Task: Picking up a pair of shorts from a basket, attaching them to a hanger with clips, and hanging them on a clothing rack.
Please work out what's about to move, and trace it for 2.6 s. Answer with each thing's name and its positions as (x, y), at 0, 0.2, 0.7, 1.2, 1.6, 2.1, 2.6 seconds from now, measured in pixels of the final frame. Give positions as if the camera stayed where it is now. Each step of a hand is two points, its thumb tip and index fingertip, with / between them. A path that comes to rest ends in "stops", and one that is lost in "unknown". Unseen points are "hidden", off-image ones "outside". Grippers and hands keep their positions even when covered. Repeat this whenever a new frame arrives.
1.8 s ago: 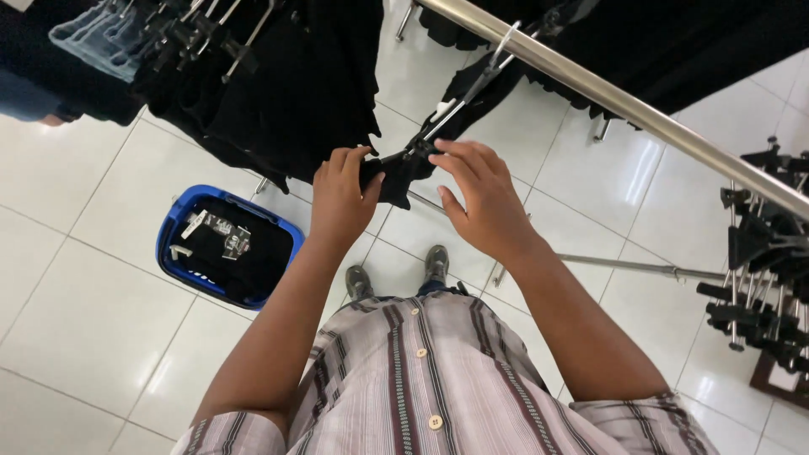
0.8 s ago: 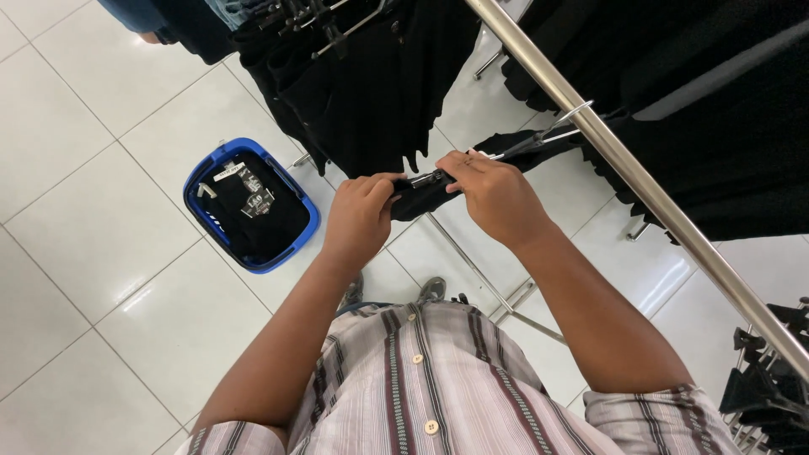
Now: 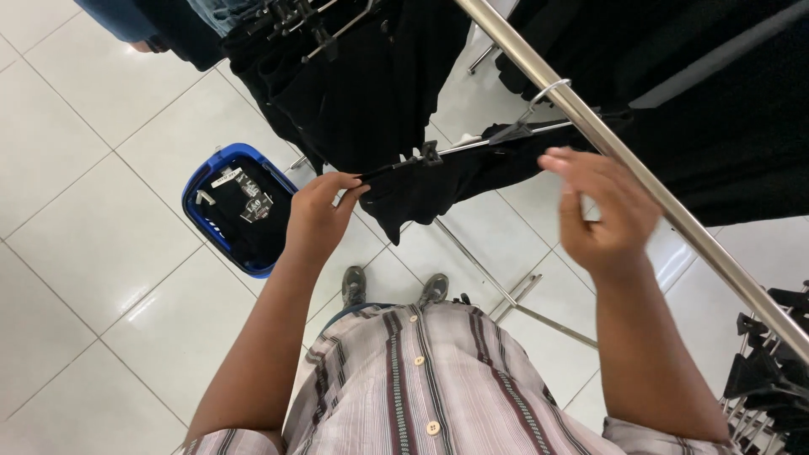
black shorts: (436, 181) (439, 176) (453, 151) (497, 126) (484, 148) (412, 90) (401, 74)
metal hanger with black clips: (511, 133) (499, 126) (488, 107) (488, 96) (487, 108) (420, 40) (408, 25)
left hand: (363, 190)/(360, 184) (355, 185)/(348, 179) (379, 176)/(371, 158) (496, 131)/(477, 131) (481, 118)/(462, 134) (398, 39)/(375, 66) (384, 22)/(369, 46)
right hand: (561, 176)/(550, 169) (701, 171)/(687, 158) (675, 206)/(646, 216) (674, 209)/(646, 229) (673, 213)/(656, 237) (675, 217)/(673, 212) (703, 237)/(692, 230)

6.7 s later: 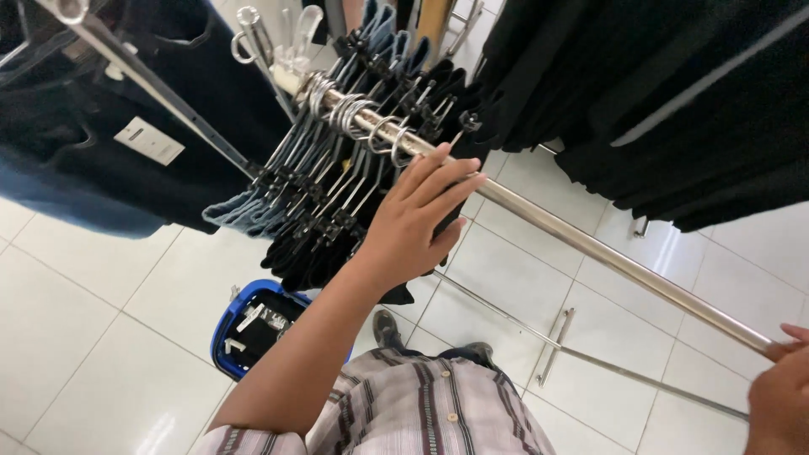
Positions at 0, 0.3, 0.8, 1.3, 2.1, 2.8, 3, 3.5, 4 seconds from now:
metal hanger with black clips: hidden hidden outside outside outside outside outside (793, 395) (762, 380)
left hand: (462, 213)/(484, 181) (470, 209)/(484, 180) (505, 260)/(511, 255) outside outside outside outside outside/(767, 449) outside/(740, 441)
right hand: outside/(782, 328) (717, 371)/(806, 360) outside outside outside outside outside outside outside

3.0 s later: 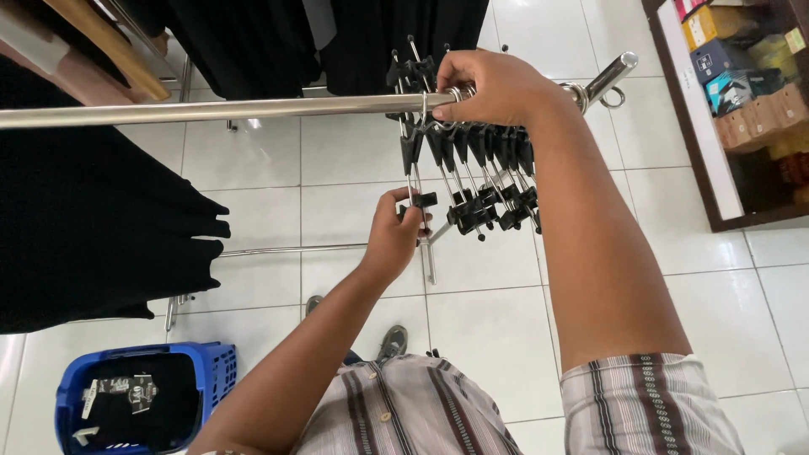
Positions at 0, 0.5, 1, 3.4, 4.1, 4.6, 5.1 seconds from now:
metal hanger with black clips: (408, 152) (373, 146) (333, 148) outside outside stops
left hand: (411, 210)/(417, 196) (380, 209)/(382, 201) (334, 214)/(345, 208) outside outside outside outside
right hand: (437, 116)/(444, 95) (439, 115)/(446, 96) (439, 94)/(445, 96) (238, 62)/(239, 59) (193, 120)/(213, 125) (218, 124)/(240, 133) (204, 123)/(213, 113)

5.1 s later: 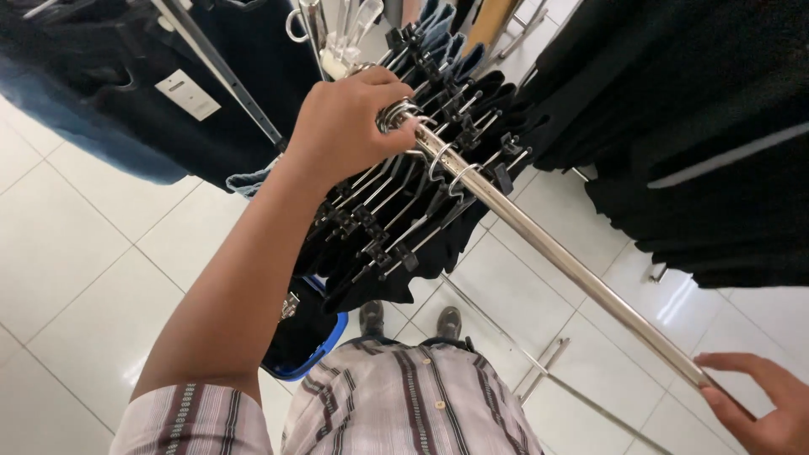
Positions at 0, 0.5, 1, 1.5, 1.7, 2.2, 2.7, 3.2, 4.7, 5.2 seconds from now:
metal hanger with black clips: (456, 212) (456, 212) (456, 212) (456, 212) (456, 212) (456, 212) (456, 202) (450, 196) stops
left hand: (417, 120)/(410, 91) (409, 111)/(418, 83) (443, 164)/(435, 104) (404, 135)/(432, 124) (416, 142)/(437, 125) (423, 139)/(436, 123) (467, 181)/(458, 187) (430, 156)/(439, 147) (449, 397)/outside outside
right hand: (702, 386)/(698, 362) (712, 384)/(718, 361) (709, 385)/(716, 361) (728, 376)/(716, 368) (735, 375)/(719, 366) (731, 373)/(718, 362) (729, 371)/(719, 364) (731, 369)/(719, 362) (636, 424)/(621, 415) (518, 410)/(526, 413)

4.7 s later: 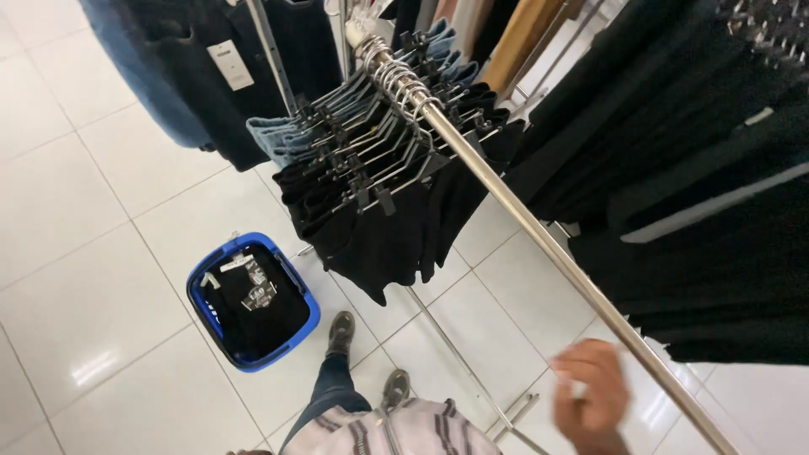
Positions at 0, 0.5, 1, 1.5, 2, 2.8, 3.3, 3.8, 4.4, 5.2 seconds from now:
black shorts with label and tags: (253, 301) (253, 301) (253, 301) (253, 301) (253, 301) (249, 312) (255, 316) (223, 326) (77, 432) outside
left hand: (401, 363)/(484, 447) outside outside (256, 423)/(258, 423) (272, 345)/(244, 339) (266, 331)/(262, 338) (257, 331)/(252, 329) (239, 346)/(233, 346) outside outside
right hand: (565, 373)/(554, 372) (474, 440)/(482, 445) (386, 442)/(397, 435) outside/(365, 431) (355, 443)/(370, 418) (359, 424)/(370, 401) (361, 419)/(372, 396) (355, 416)/(370, 398) (176, 380)/(183, 331) outside

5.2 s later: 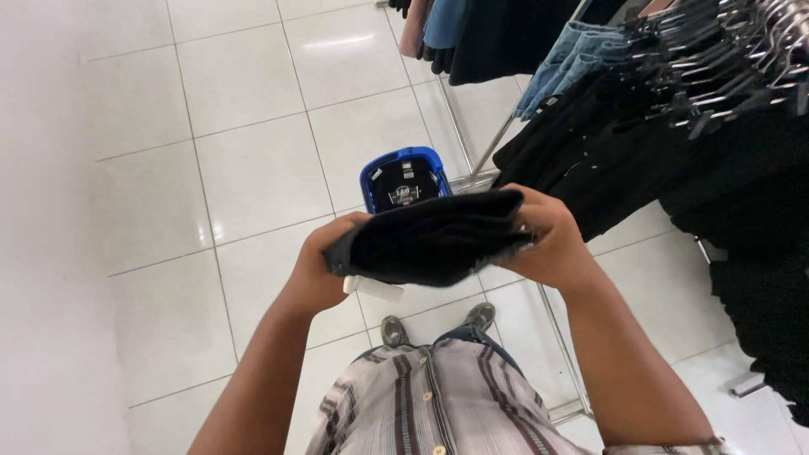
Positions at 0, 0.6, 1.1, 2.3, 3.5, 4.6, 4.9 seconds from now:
black shorts with label and tags: (430, 238) (442, 196) (438, 223) (439, 253) (448, 259) stops
left hand: (380, 259)/(372, 249) (393, 241)/(370, 207) (453, 254)/(439, 216) (371, 258)/(399, 242) (322, 260)/(336, 243) (394, 269)/(385, 223) (384, 246)/(384, 225)
right hand: (467, 252)/(487, 243) (446, 216)/(464, 233) (427, 295)/(412, 247) (481, 250)/(507, 196) (539, 222)/(548, 234) (483, 226)/(486, 236) (502, 231)/(499, 230)

